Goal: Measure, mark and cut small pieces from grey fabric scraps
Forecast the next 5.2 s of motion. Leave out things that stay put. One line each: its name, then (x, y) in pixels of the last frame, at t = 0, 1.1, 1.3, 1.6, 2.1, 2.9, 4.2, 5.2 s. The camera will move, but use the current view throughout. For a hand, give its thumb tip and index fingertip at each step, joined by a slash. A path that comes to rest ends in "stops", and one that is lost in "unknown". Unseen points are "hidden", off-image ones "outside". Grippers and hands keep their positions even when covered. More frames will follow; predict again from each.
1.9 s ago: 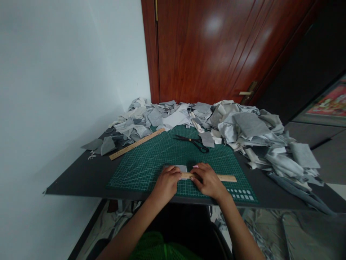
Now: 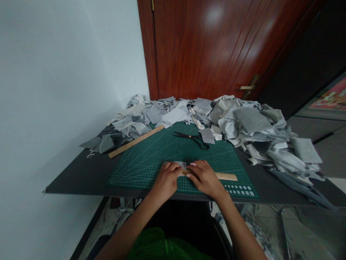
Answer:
left hand: (175, 175)/(187, 173) (201, 208)/(189, 173) (200, 208)/(186, 172) (200, 206)/(187, 172) (199, 203)/(185, 172) (200, 203)/(186, 171) (199, 207)/(188, 172) (199, 207)/(188, 172)

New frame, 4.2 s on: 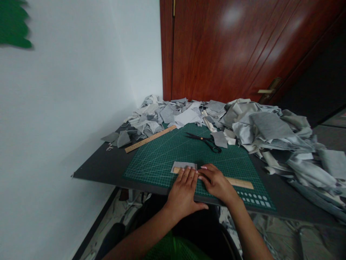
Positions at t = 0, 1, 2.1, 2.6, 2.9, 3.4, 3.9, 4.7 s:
small pink tailor's chalk: (204, 168) (203, 167) (202, 167) (201, 168) (201, 168) (202, 168) (214, 164) (216, 167)
right hand: (200, 175)/(196, 175) (200, 175)/(196, 174) (199, 176)/(194, 174) (198, 176)/(192, 173) (198, 176)/(192, 172) (198, 176)/(192, 173) (211, 171)/(205, 168) (212, 178)/(208, 176)

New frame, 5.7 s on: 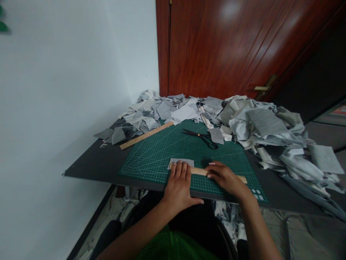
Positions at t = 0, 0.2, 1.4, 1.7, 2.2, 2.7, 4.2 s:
small pink tailor's chalk: (212, 163) (212, 164) (212, 164) (211, 164) (211, 164) (211, 164) (243, 167)
left hand: (205, 203)/(190, 166) (205, 204)/(191, 166) (206, 206)/(192, 166) (197, 179)/(192, 167) (183, 171)/(190, 171) (182, 171)/(190, 171) (195, 197)/(195, 168)
right hand: (209, 174)/(205, 174) (209, 174)/(205, 174) (209, 174)/(205, 174) (208, 174)/(204, 173) (209, 175)/(204, 173) (209, 175)/(204, 173) (244, 170)/(237, 170)

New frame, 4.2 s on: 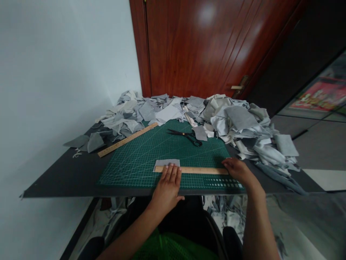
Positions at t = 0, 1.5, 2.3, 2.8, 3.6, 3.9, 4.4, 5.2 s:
small pink tailor's chalk: (225, 161) (150, 189) (154, 171) (154, 170) (154, 164) (156, 158) (157, 159) (154, 159)
left hand: (184, 197)/(181, 169) (183, 187)/(183, 172) (188, 200)/(182, 171) stops
right hand: (225, 164)/(220, 164) (153, 189)/(146, 190) (159, 168)/(157, 173) (158, 170)/(158, 174) (156, 165)/(156, 168) (159, 155)/(155, 159) (161, 157)/(156, 162) (156, 157)/(155, 161)

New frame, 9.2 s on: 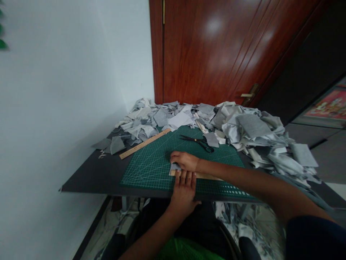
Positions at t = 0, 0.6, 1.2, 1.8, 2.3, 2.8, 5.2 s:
plain wooden ruler: (204, 176) (204, 176) (204, 176) (206, 175) (206, 175) (206, 175) (207, 184)
small pink tailor's chalk: (172, 162) (172, 163) (180, 155) (198, 171) (199, 172) (203, 170) hidden
left hand: (202, 203)/(196, 174) (202, 203)/(196, 174) (202, 203)/(196, 175) (207, 202)/(196, 173) (192, 172)/(195, 177) (187, 172)/(193, 174) (182, 173)/(189, 169)
right hand: (177, 163)/(171, 166) (176, 164)/(172, 168) (183, 154)/(180, 156) (200, 173)/(197, 174) (201, 173)/(198, 174) (203, 170)/(202, 171) (219, 217)/(212, 213)

